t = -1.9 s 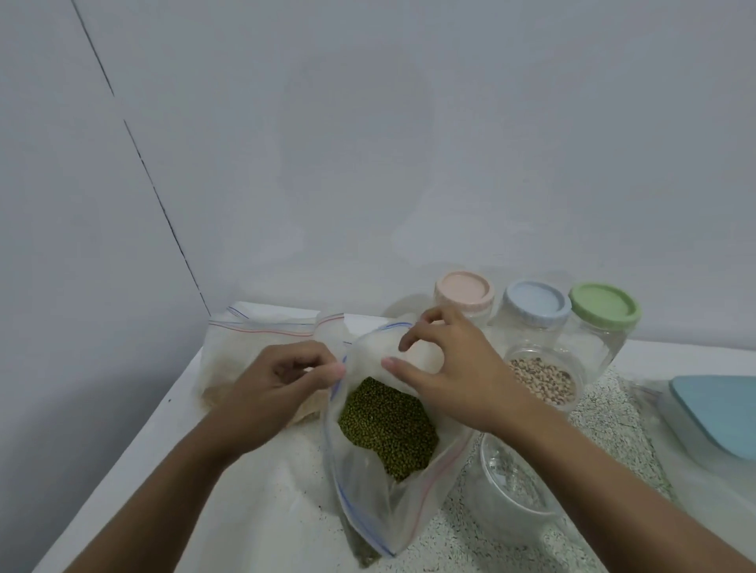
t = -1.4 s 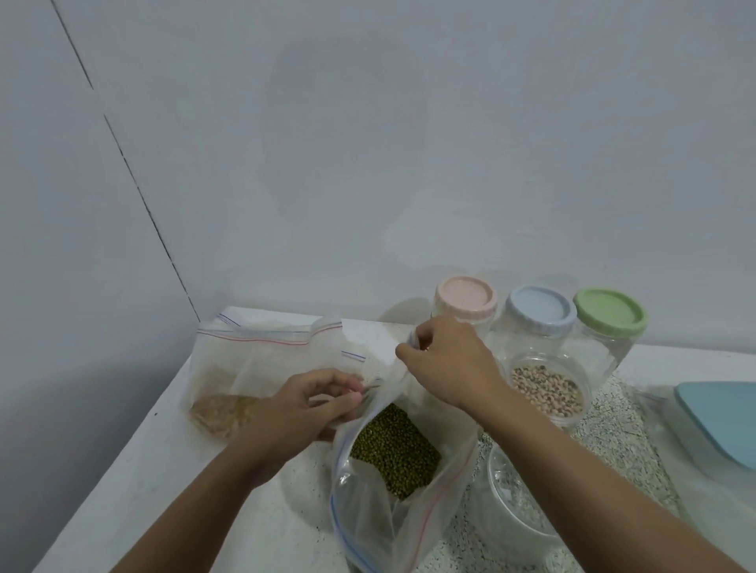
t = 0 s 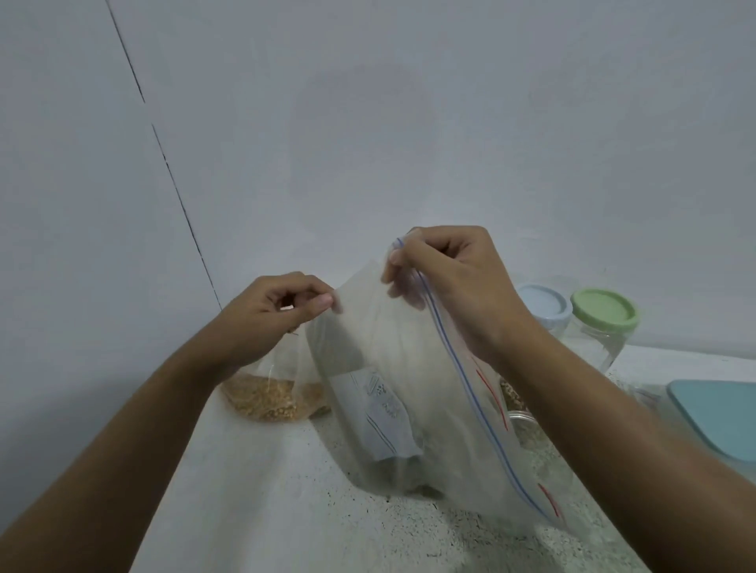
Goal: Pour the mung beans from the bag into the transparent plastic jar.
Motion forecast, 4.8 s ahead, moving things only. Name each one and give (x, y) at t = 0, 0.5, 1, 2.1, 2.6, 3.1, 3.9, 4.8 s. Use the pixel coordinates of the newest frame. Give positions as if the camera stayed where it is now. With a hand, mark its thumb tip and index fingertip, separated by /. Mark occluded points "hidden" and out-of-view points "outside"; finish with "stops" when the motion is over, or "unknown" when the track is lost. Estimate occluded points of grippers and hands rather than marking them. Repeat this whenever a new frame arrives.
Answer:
clear zip bag of mung beans: (416, 390) (381, 355) (368, 368) (374, 366) (384, 322) (396, 321) (441, 349) (440, 330)
left hand: (330, 296)/(343, 309) (310, 294)/(315, 306) (312, 312)/(318, 318) (252, 331)/(262, 340) (247, 247)/(256, 255) (264, 211)/(269, 219) (294, 208)/(300, 223) (308, 182)/(315, 195)
right hand: (399, 258)/(391, 282) (367, 225)/(378, 260) (377, 245)/(384, 275) (390, 254)/(390, 278) (434, 179)/(427, 210) (483, 175)/(469, 204) (577, 221)/(548, 251) (594, 221)/(572, 254)

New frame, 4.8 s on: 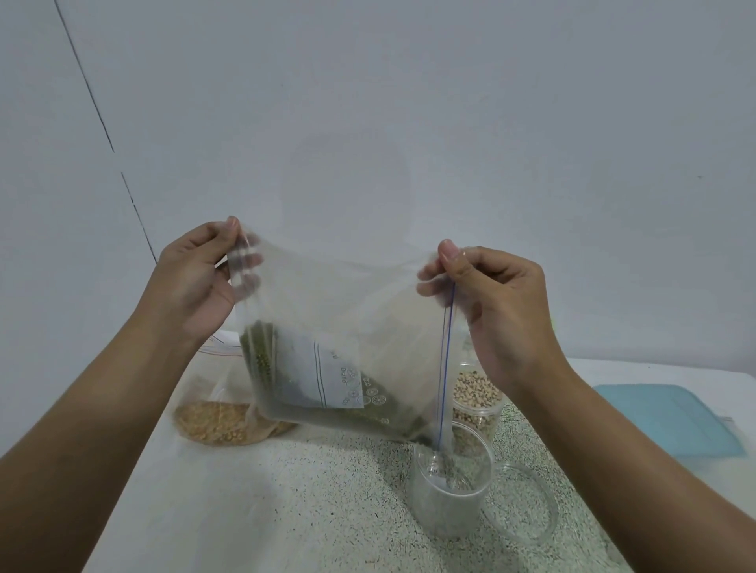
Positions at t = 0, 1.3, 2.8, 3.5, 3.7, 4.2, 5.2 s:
clear zip bag of mung beans: (346, 340) (350, 339) (351, 332) (353, 332) (356, 330) stops
left hand: (240, 222)/(245, 233) (246, 206)/(251, 222) (249, 193)/(254, 206) (253, 192)/(259, 207) (256, 192)/(262, 207) (253, 188)/(259, 204) (255, 185)/(261, 201)
right hand: (445, 248)/(433, 273) (459, 248)/(448, 272) (466, 248)/(455, 272) (470, 247)/(459, 274) (474, 247)/(465, 272) stops

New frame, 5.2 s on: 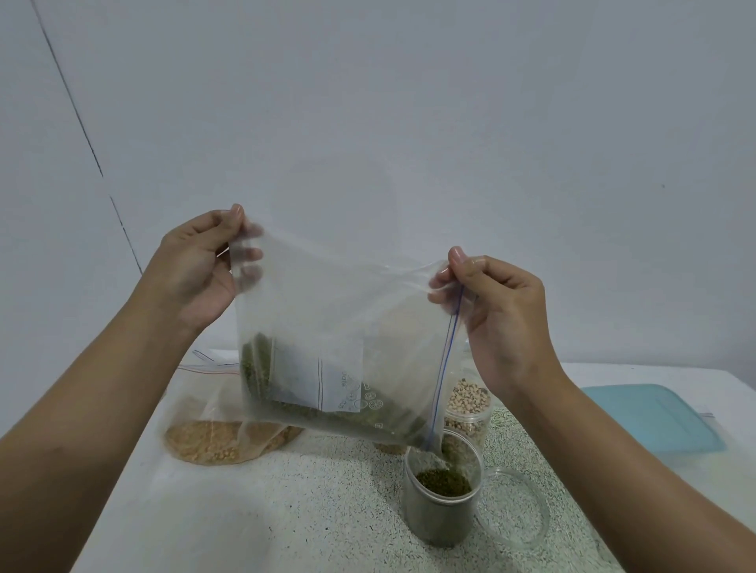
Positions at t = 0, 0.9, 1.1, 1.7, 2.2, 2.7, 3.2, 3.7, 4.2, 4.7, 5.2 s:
left hand: (242, 207)/(248, 222) (245, 202)/(253, 218) (244, 198)/(254, 214) (247, 195)/(256, 214) (250, 194)/(263, 214) (252, 196)/(263, 215) (250, 191)/(260, 211) (250, 190)/(261, 211) (250, 187)/(259, 207) stops
right hand: (450, 258)/(445, 279) (449, 254)/(444, 277) (452, 252)/(445, 276) (455, 253)/(449, 274) (458, 251)/(454, 275) (462, 250)/(457, 275) (459, 248)/(455, 272) (458, 246)/(452, 272) (463, 246)/(453, 271) (466, 246)/(457, 272) (467, 246)/(461, 269)

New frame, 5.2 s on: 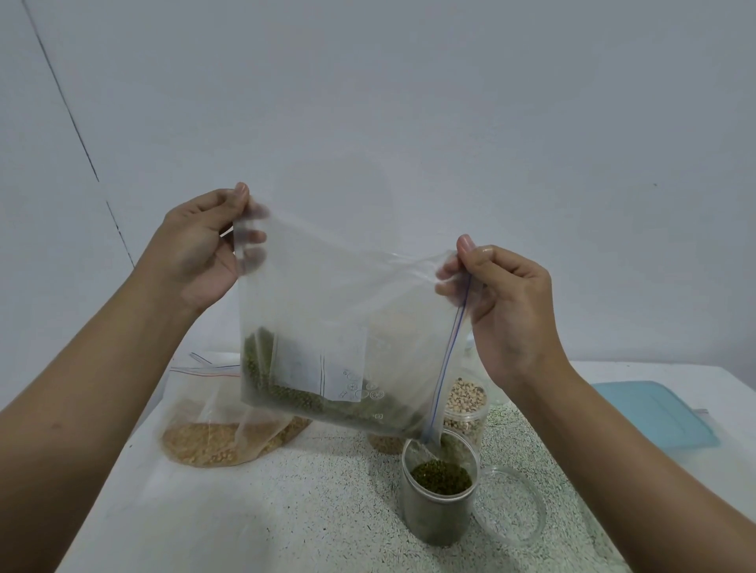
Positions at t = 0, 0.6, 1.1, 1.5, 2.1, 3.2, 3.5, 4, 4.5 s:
clear zip bag of mung beans: (346, 330) (347, 328) (343, 326) (345, 327) (342, 325) (339, 326) (336, 325) stops
left hand: (250, 188)/(259, 208) (251, 186)/(261, 207) (249, 182)/(260, 203) (252, 184)/(261, 205) (249, 184)/(260, 204) (247, 183)/(257, 203) (245, 181)/(256, 200) stops
right hand: (459, 245)/(453, 269) (460, 243)/(453, 267) (457, 241)/(451, 264) (456, 240)/(449, 263) (452, 241)/(450, 265) (450, 241)/(448, 265) (449, 241)/(444, 265) (441, 235)/(436, 261) (440, 237)/(436, 261)

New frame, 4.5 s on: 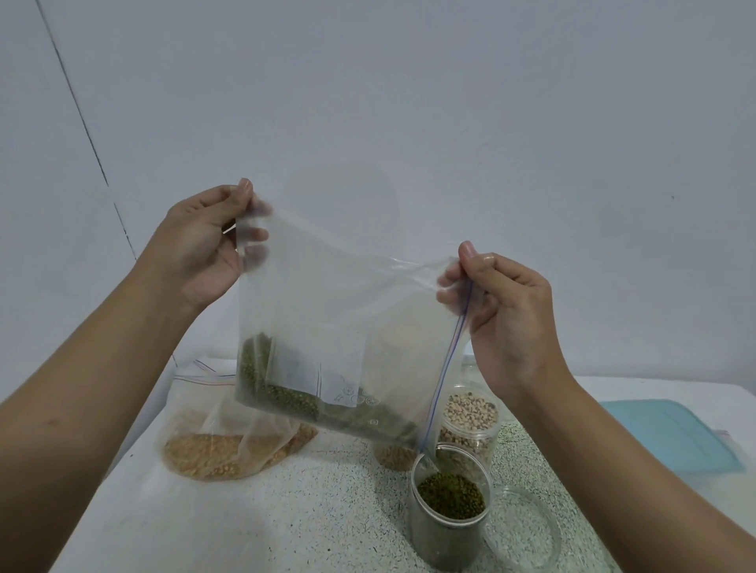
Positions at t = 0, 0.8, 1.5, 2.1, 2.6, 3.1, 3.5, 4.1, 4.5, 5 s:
clear zip bag of mung beans: (345, 337) (349, 337) (343, 337) (343, 338) (345, 337) (359, 338) (366, 341) (350, 342) (346, 337) (357, 334)
left hand: (255, 185)/(264, 205) (258, 182)/(269, 205) (254, 175)/(261, 196) (253, 174)/(260, 194) (255, 172)/(263, 194) (273, 178)/(280, 198) (282, 181)/(288, 201) (269, 175)/(276, 196) (267, 173)/(272, 193) (280, 177)/(288, 197)
right hand: (459, 251)/(456, 276) (464, 253)/(460, 278) (467, 251)/(464, 275) (468, 252)/(463, 277) (473, 251)/(466, 274) (486, 255)/(480, 277) (492, 261)/(485, 283) (479, 262)/(470, 284) (472, 260)/(466, 281) (480, 258)/(474, 281)

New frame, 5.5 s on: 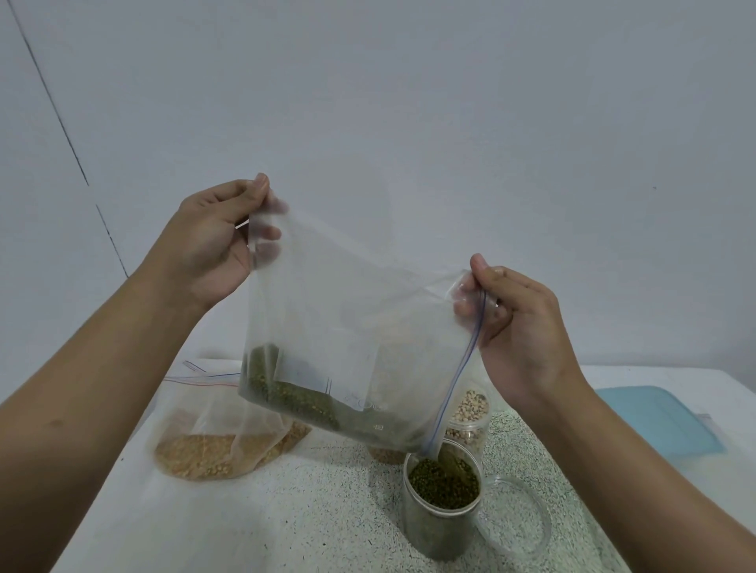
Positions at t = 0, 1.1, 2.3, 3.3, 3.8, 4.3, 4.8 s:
clear zip bag of mung beans: (352, 338) (340, 334) (341, 343) (339, 332) (342, 332) (327, 358) (311, 408)
left hand: (269, 177)/(277, 199) (259, 171)/(267, 192) (263, 172)/(270, 194) (266, 167)/(273, 191) (267, 170)/(274, 193) (214, 223)/(226, 239) (192, 325)/(200, 344)
right hand: (474, 262)/(467, 284) (463, 256)/(456, 281) (468, 264)/(469, 290) (464, 257)/(461, 283) (465, 256)/(461, 282) (427, 251)/(424, 279) (346, 277)/(346, 310)

